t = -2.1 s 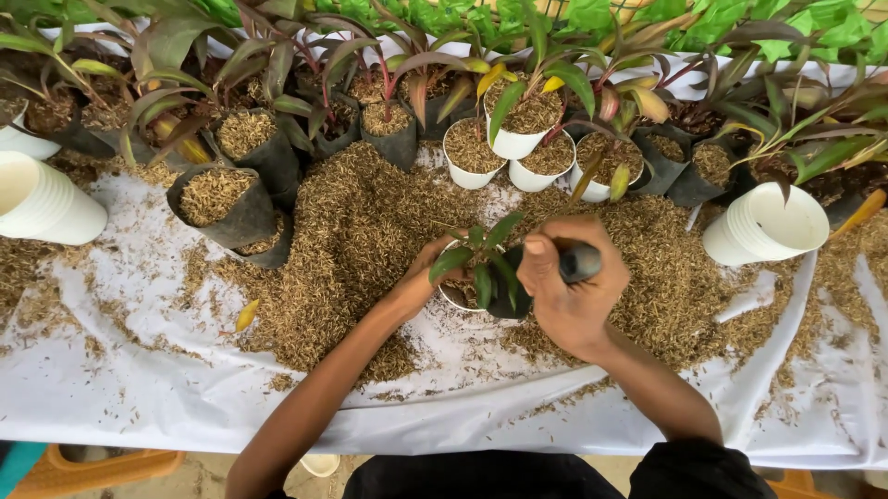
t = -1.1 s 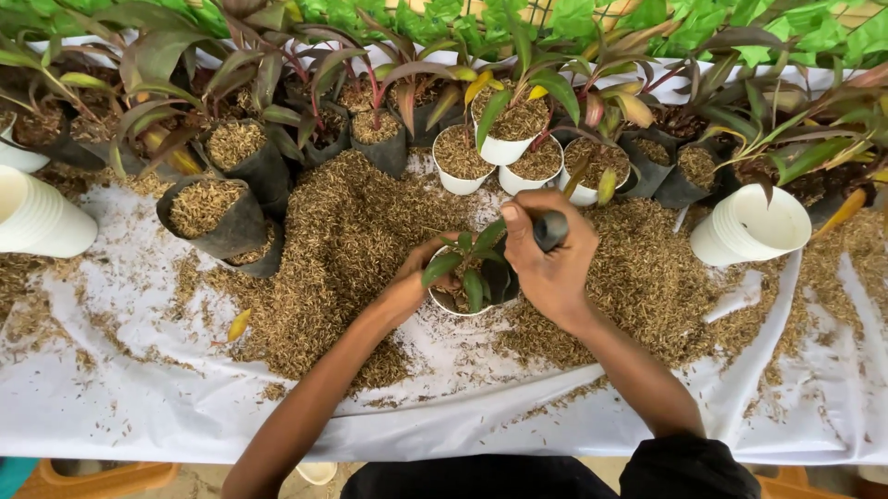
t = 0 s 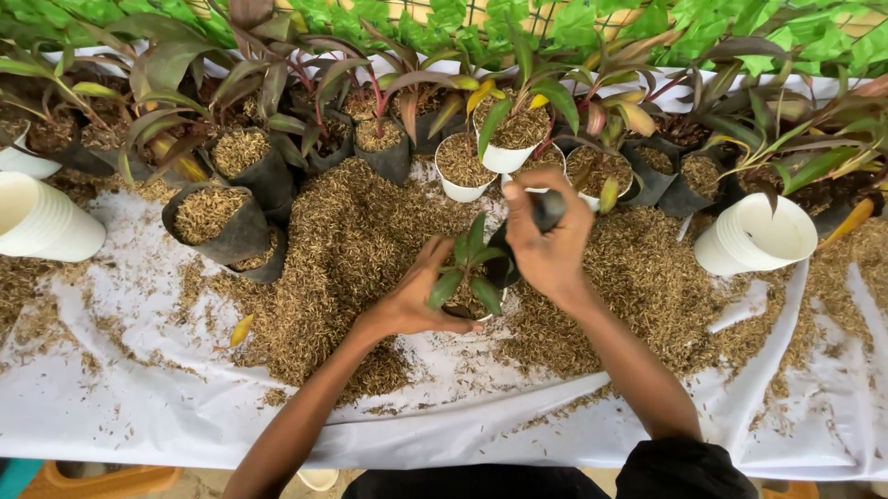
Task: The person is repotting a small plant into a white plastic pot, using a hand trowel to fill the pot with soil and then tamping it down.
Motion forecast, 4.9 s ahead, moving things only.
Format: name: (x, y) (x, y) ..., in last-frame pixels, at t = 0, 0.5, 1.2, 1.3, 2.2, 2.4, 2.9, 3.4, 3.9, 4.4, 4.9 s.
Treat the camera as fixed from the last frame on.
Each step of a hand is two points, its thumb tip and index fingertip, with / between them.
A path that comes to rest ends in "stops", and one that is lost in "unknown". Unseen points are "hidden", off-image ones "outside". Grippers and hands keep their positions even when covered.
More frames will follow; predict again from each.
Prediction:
black hand trowel: (519, 240) (524, 254) (536, 275) (531, 283) (598, 263) (623, 267) (547, 250) (547, 250) (549, 257) (531, 269) (521, 262)
left hand: (469, 326)/(472, 247) (477, 324)/(464, 235) (465, 321)/(474, 241) (464, 320)/(472, 244) (475, 309)/(479, 262) (480, 304)/(457, 264) (479, 304)/(475, 290) (476, 301)/(478, 290) (447, 304)/(445, 286) (466, 294)/(467, 271) (472, 311)/(471, 265)
right hand: (514, 191)/(507, 192) (518, 208)/(507, 202) (543, 236)/(532, 227) (535, 241)/(524, 233) (645, 214)/(636, 211) (693, 223)/(682, 214) (551, 195)/(537, 187) (544, 201)/(533, 194) (556, 220)/(544, 211) (530, 231)/(518, 225) (517, 224)/(504, 224)

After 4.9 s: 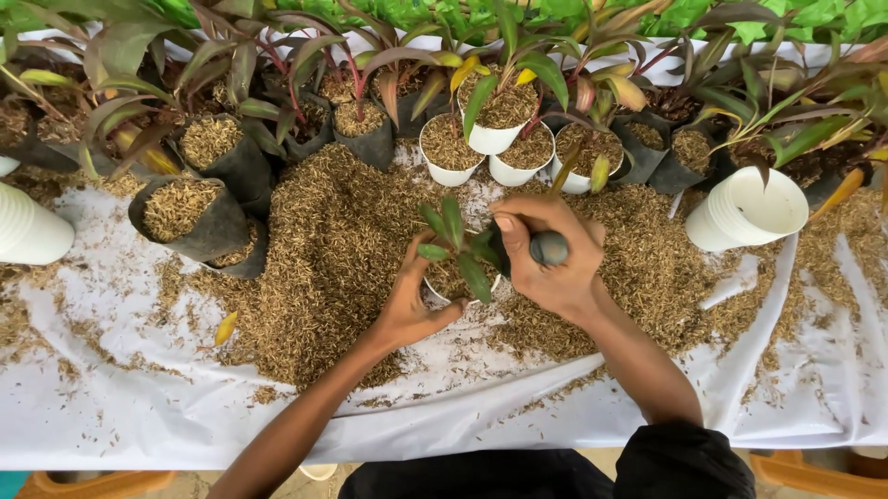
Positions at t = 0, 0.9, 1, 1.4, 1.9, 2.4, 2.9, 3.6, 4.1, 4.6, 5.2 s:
black hand trowel: (515, 248) (554, 251) (598, 264) (589, 318) (527, 277) (492, 277) (497, 273) (505, 275) (490, 276) (489, 273) (537, 253)
left hand: (465, 299)/(462, 252) (464, 308)/(454, 235) (476, 303)/(460, 248) (478, 267)/(482, 249) (447, 272)/(448, 252) (458, 314)/(466, 251) (459, 324)/(469, 254) (470, 304)/(459, 239) (472, 304)/(461, 238) (469, 307)/(465, 242) (482, 305)/(458, 220)
right hand: (509, 208)/(496, 208) (568, 198)/(554, 186) (658, 222)/(645, 213) (656, 324)/(669, 309) (530, 246)/(515, 238) (485, 243)/(470, 242) (494, 231)/(474, 226) (499, 235)/(484, 231) (487, 236)/(472, 233) (495, 232)/(477, 229) (546, 207)/(530, 196)

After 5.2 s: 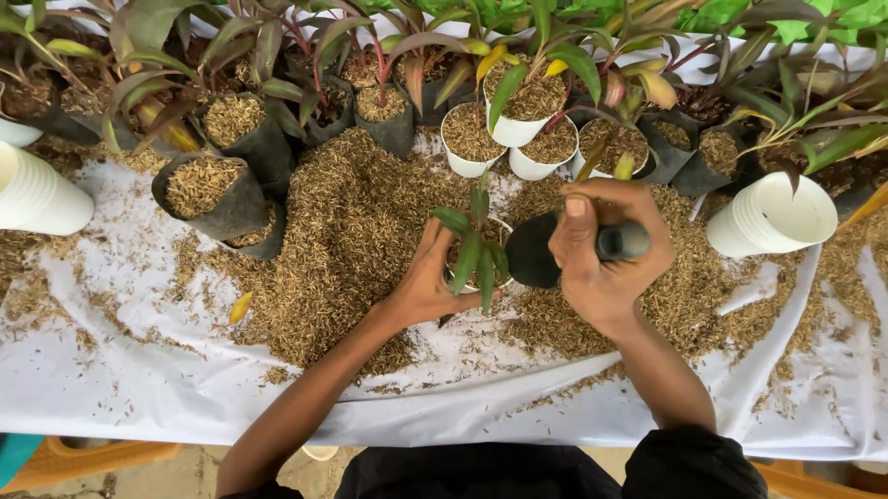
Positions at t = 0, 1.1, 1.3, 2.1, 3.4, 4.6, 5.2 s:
black hand trowel: (563, 247) (554, 222) (564, 220) (554, 225) (545, 219) (551, 213) (540, 215)
left hand: (498, 297)/(478, 211) (499, 289)/(483, 233) (489, 288)/(485, 230) (494, 287)/(476, 217) (487, 291)/(466, 208) (477, 292)/(464, 211) (490, 287)/(453, 200)
right hand: (575, 200)/(559, 189) (558, 169)/(546, 165) (572, 172)/(560, 164) (575, 180)/(564, 173) (549, 171)/(535, 167) (564, 172)/(551, 166) (544, 176)/(532, 171)

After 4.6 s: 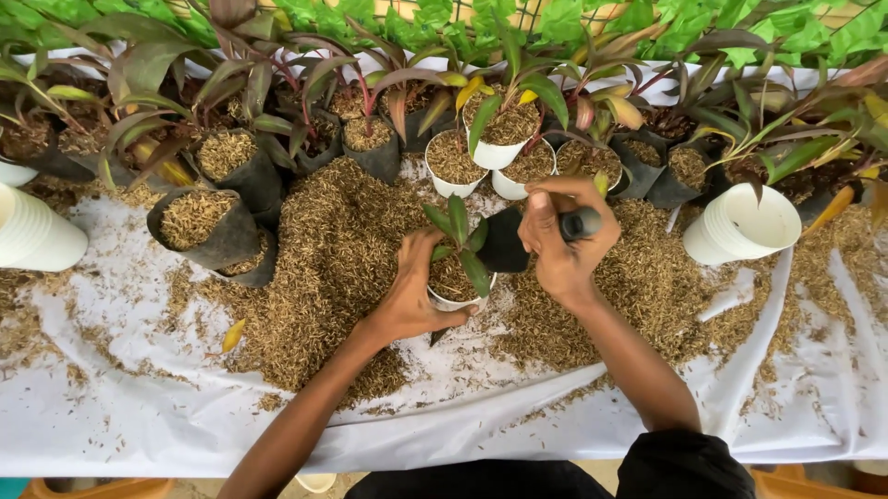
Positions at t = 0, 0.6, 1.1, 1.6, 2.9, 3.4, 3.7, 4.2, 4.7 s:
black hand trowel: (530, 234) (519, 236) (540, 234) (541, 228) (511, 211) (511, 209) (506, 214) (520, 219) (511, 231)
left hand: (467, 312)/(451, 234) (479, 306)/(440, 224) (469, 302)/(439, 222) (458, 283)/(459, 250) (471, 298)/(457, 241) (471, 298)/(448, 224) (463, 295)/(436, 222) (467, 295)/(444, 225) (477, 297)/(458, 245)
right hand: (539, 196)/(527, 191) (521, 200)/(509, 196) (565, 198)/(553, 190) (565, 191)/(552, 186) (504, 173)/(514, 218) (506, 185)/(524, 220) (499, 206)/(522, 228) (520, 200)/(528, 224) (514, 201)/(516, 238)

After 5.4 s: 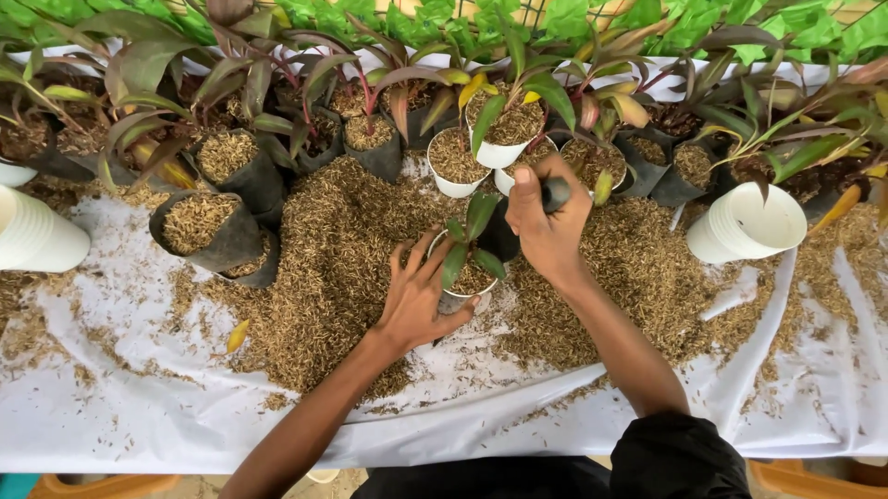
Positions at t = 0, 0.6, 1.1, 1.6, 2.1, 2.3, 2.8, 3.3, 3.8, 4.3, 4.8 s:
black hand trowel: (519, 218) (532, 223) (508, 225) (507, 224) (525, 223) (522, 217) (524, 223) (515, 222) (534, 220) (506, 235) (515, 233)
left hand: (476, 300)/(465, 253) (475, 302)/(463, 252) (477, 296)/(462, 251) (477, 298)/(460, 242) (478, 296)/(462, 235) (477, 297)/(459, 238) (479, 293)/(462, 245) (477, 296)/(462, 245) (473, 296)/(462, 249) (475, 280)/(464, 242) (479, 281)/(468, 238)
right hand: (525, 175)/(515, 197) (562, 180)/(547, 196) (523, 191)/(512, 213) (524, 189)/(515, 221) (545, 189)/(533, 216) (537, 178)/(527, 209) (543, 196)/(532, 223) (518, 187)/(522, 228) (557, 182)/(543, 212) (504, 186)/(506, 224) (513, 182)/(518, 222)

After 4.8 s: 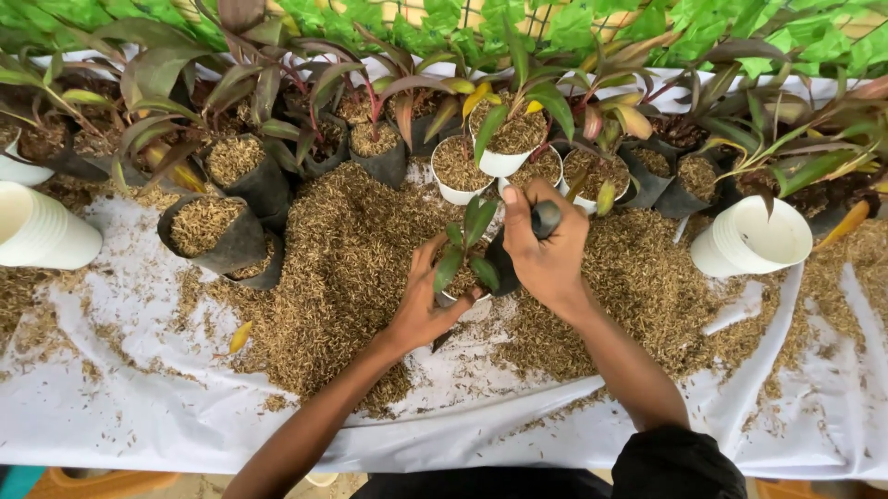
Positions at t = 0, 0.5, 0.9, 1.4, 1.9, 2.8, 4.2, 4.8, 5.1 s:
black hand trowel: (516, 244) (510, 235) (512, 230) (519, 230) (514, 228) (585, 267) (559, 221) (543, 212) (552, 209)
left hand: (480, 289)/(470, 246) (480, 295)/(474, 252) (477, 295)/(471, 252) (475, 288)/(468, 248) (481, 293)/(467, 249) (464, 337)/(461, 248) (451, 316)/(449, 242) (444, 276)/(454, 238) (454, 262)/(463, 233)
right hand: (516, 193)/(519, 233) (498, 170)/(501, 208) (501, 171)/(508, 208) (516, 172)/(520, 208) (513, 184)/(507, 216) (615, 267)/(612, 255) (584, 225)/(568, 206) (562, 212)/(569, 188) (556, 168)/(557, 172)

